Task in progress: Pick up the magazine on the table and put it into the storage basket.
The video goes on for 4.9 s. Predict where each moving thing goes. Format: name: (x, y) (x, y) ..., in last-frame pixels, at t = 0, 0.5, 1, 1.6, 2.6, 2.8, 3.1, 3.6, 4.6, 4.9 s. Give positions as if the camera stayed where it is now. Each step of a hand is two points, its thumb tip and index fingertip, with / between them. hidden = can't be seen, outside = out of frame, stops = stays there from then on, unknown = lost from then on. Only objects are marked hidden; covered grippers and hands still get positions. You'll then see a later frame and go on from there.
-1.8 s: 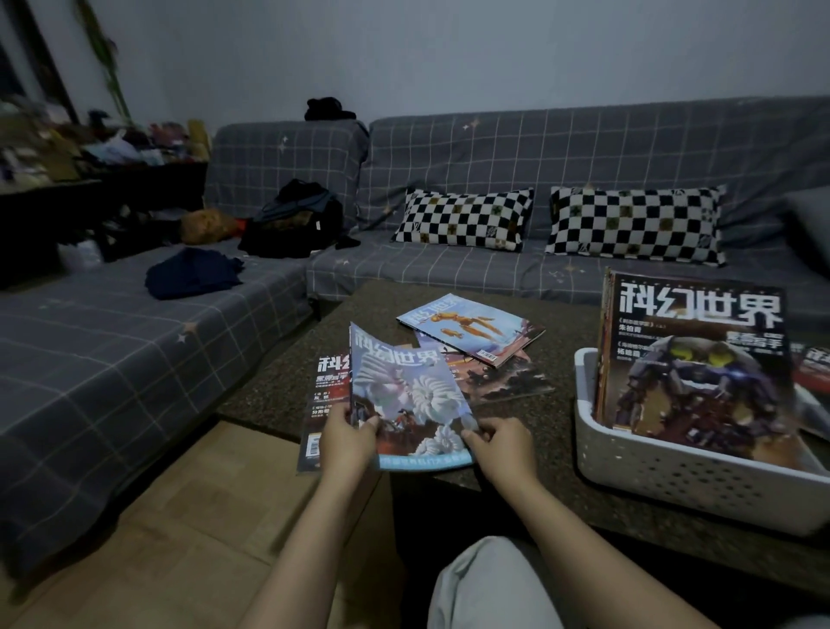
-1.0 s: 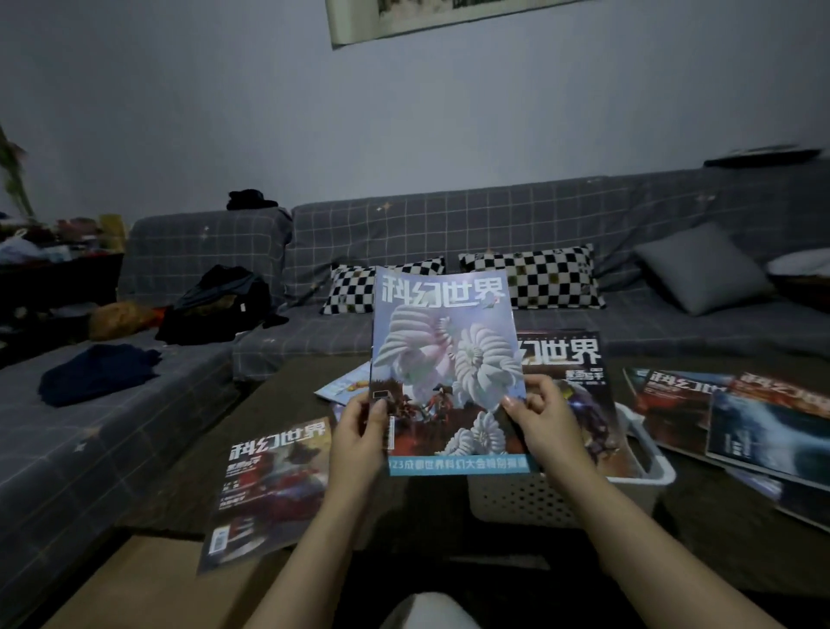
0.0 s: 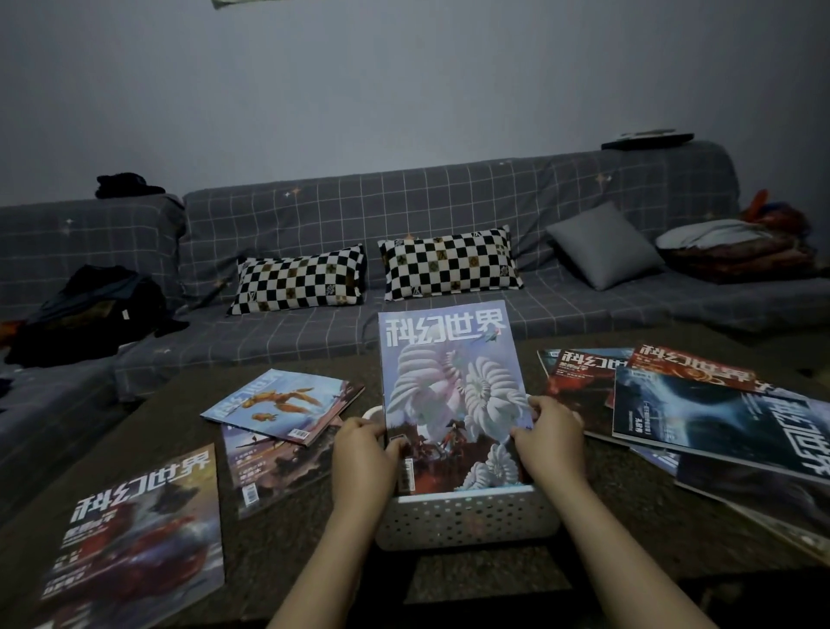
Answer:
lavender magazine with white spiral shapes: (453, 405) (457, 411) (457, 406) (490, 386) (490, 386) (490, 386) (490, 386) (490, 386) hidden hidden
light blue magazine with orange robot: (278, 403) (278, 403) (278, 403) (278, 403) (281, 409) (280, 414) (272, 412) (293, 364) (455, 405) (453, 407)
left hand: (401, 433)/(392, 430) (391, 435)/(390, 442) (398, 425)/(381, 419) (270, 386)/(271, 383) (249, 410)/(239, 412) (245, 415)/(233, 421) (254, 428)/(229, 428) (250, 394)/(201, 355) (405, 436)/(386, 402) (400, 430)/(393, 405)
right hand: (518, 423)/(529, 400) (518, 409)/(524, 393) (506, 404)/(536, 378) (316, 368)/(321, 344) (311, 397)/(345, 381) (323, 395)/(340, 383) (316, 375)/(315, 376) (361, 343)/(365, 339) (511, 427)/(520, 406) (514, 422)/(523, 391)

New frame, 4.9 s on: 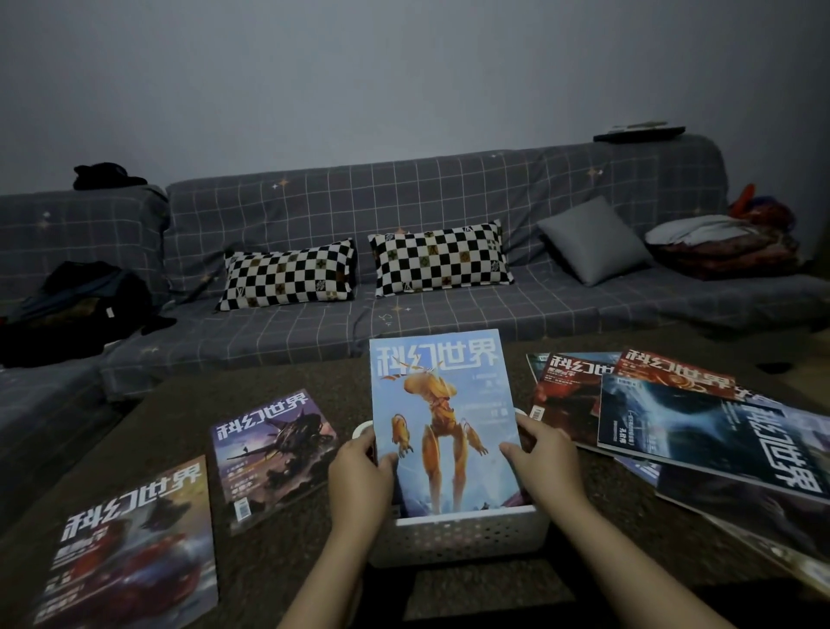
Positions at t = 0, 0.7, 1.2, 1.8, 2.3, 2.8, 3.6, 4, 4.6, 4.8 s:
light blue magazine with orange robot: (444, 425) (444, 423) (451, 408) (451, 408) (451, 408) (451, 408) (451, 408) hidden hidden hidden
purple magazine with spiked statue head: (275, 455) (275, 455) (275, 455) (275, 455) (270, 454) (270, 464) (303, 380) (438, 390) (447, 426) (449, 428)
left hand: (391, 450)/(384, 423) (402, 445)/(394, 432) (353, 429)/(345, 408) (239, 455)/(234, 445) (234, 465)/(224, 458) (237, 484)/(231, 463) (240, 424)/(226, 383) (380, 420)/(374, 399) (393, 433)/(365, 398) (397, 394)/(381, 366)
right hand: (503, 441)/(512, 408) (500, 437)/(514, 396) (431, 429)/(442, 395) (285, 435)/(294, 404) (295, 453)/(310, 441) (295, 452)/(320, 450) (362, 389)/(364, 379) (486, 392)/(494, 380) (486, 428)/(520, 390) (482, 377)/(488, 374)

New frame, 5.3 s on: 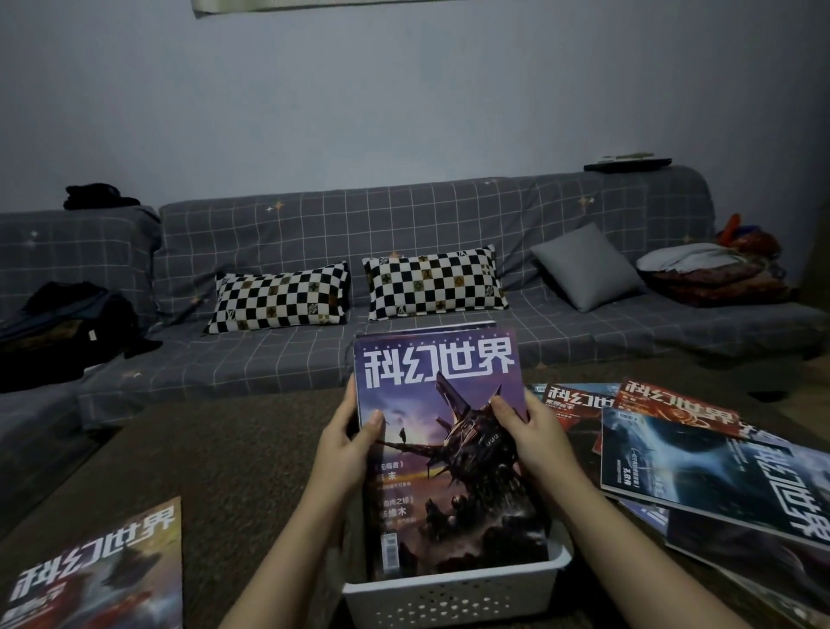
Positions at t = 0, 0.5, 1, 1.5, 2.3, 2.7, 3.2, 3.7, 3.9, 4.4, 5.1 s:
magazine with red spaceship: (97, 580) (97, 580) (97, 580) (97, 580) (97, 580) (97, 580) (97, 580) (97, 580) (97, 580) outside (188, 541)
stack of magazines with dark robot cover: (428, 332) (434, 353) (430, 351) (423, 349) stops
left hand: (382, 415)/(364, 375) (385, 424)/(364, 382) (381, 426)/(358, 388) (379, 421)/(361, 388) (395, 440)/(366, 400) (395, 457)/(347, 412) (340, 504)/(320, 469) (138, 623)/(149, 598) outside outside outside
right hand: (489, 398)/(486, 383) (484, 425)/(495, 420) (485, 417)/(493, 428) (473, 412)/(483, 411) (470, 430)/(489, 412) (483, 453)/(527, 421) (390, 529)/(388, 513) (197, 615)/(204, 583) outside/(189, 601) outside/(198, 628) (268, 571)/(271, 557)

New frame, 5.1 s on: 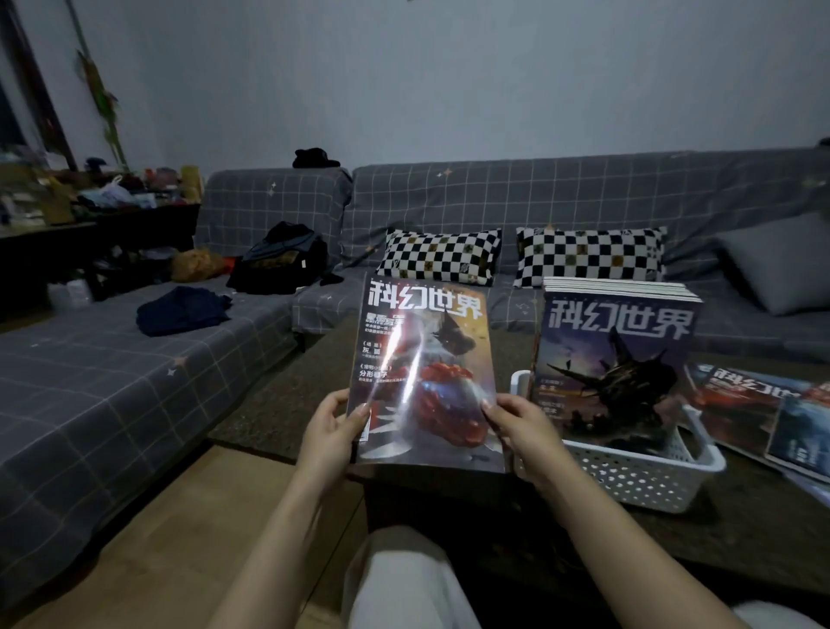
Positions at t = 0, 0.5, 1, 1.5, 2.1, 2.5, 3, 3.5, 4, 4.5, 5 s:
magazine with red spaceship: (427, 374) (585, 329) (609, 382) (605, 382) (600, 373) stops
dark blue magazine with light beam: (801, 434) (801, 434) (801, 434) (801, 434) (801, 434) (801, 434) (801, 434) outside outside outside outside
left hand: (367, 407)/(366, 395) (520, 367)/(520, 351) (546, 380)/(548, 354) (542, 375)/(531, 355) (612, 388)/(608, 382) (791, 436)/(787, 435) (828, 450)/(801, 452) outside/(797, 454) outside outside (774, 407)/(752, 379)
right hand: (479, 402)/(476, 400) (644, 372)/(651, 367) (664, 407)/(675, 396) (666, 402)/(684, 389) (690, 410)/(699, 393) outside outside outside outside outside outside

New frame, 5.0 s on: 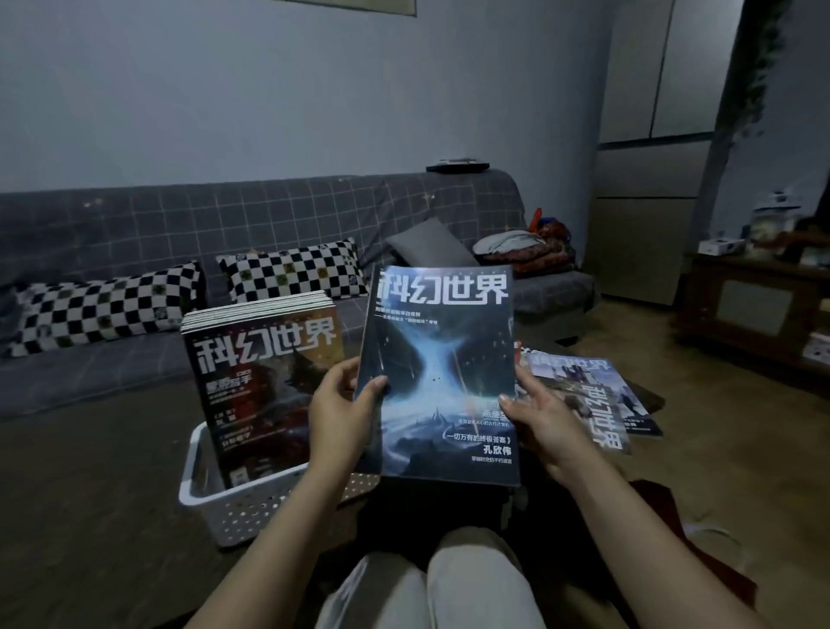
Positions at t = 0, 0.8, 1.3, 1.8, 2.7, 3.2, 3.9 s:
dark blue magazine with light beam: (441, 374) (278, 378) (286, 397) (283, 398) (267, 399) stops
gray magazine with humanoid figure: (586, 409) (586, 409) (586, 409) (586, 409) (586, 409) (545, 409) (520, 440)
left hand: (383, 376)/(368, 359) (225, 413)/(208, 404) (224, 432)/(217, 438) (222, 427)/(198, 417) (481, 387)/(480, 384) (489, 399)/(475, 403) (474, 456)/(437, 449)
right hand: (493, 403)/(495, 361) (341, 390)/(348, 368) (345, 398)/(350, 391) (339, 399)/(354, 383) (520, 395)/(530, 395) (526, 425)/(539, 417) (539, 467)/(561, 445)

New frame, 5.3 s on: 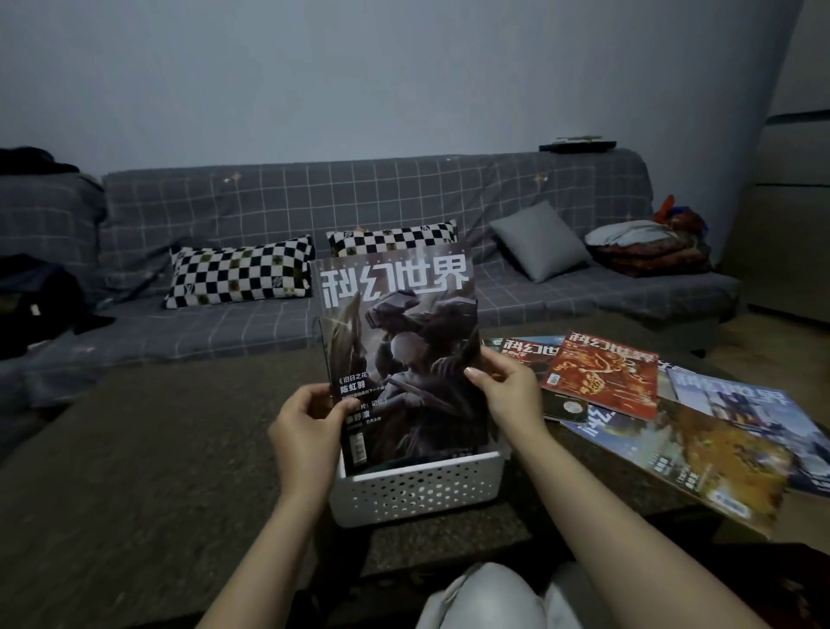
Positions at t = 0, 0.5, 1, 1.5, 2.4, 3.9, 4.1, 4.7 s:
gray magazine with humanoid figure: (403, 359) (406, 385) (409, 387) (394, 385) (394, 385) (394, 385) (394, 385) hidden
red-orange magazine with golden artwork: (603, 374) (603, 374) (603, 374) (603, 374) (605, 371) (535, 347) (464, 337) (410, 387)
left hand: (356, 397)/(343, 390) (344, 416)/(338, 402) (344, 414)/(332, 401) (441, 410)/(430, 386) (578, 372)/(556, 365) (473, 356)/(466, 338) (402, 355)/(388, 329) (345, 412)/(337, 398)
right hand: (467, 370)/(470, 341) (468, 402)/(479, 378) (466, 404)/(474, 387) (504, 401)/(509, 380) (635, 399)/(645, 401) (601, 355)/(613, 347) (523, 342)/(533, 333) (460, 392)/(462, 385)

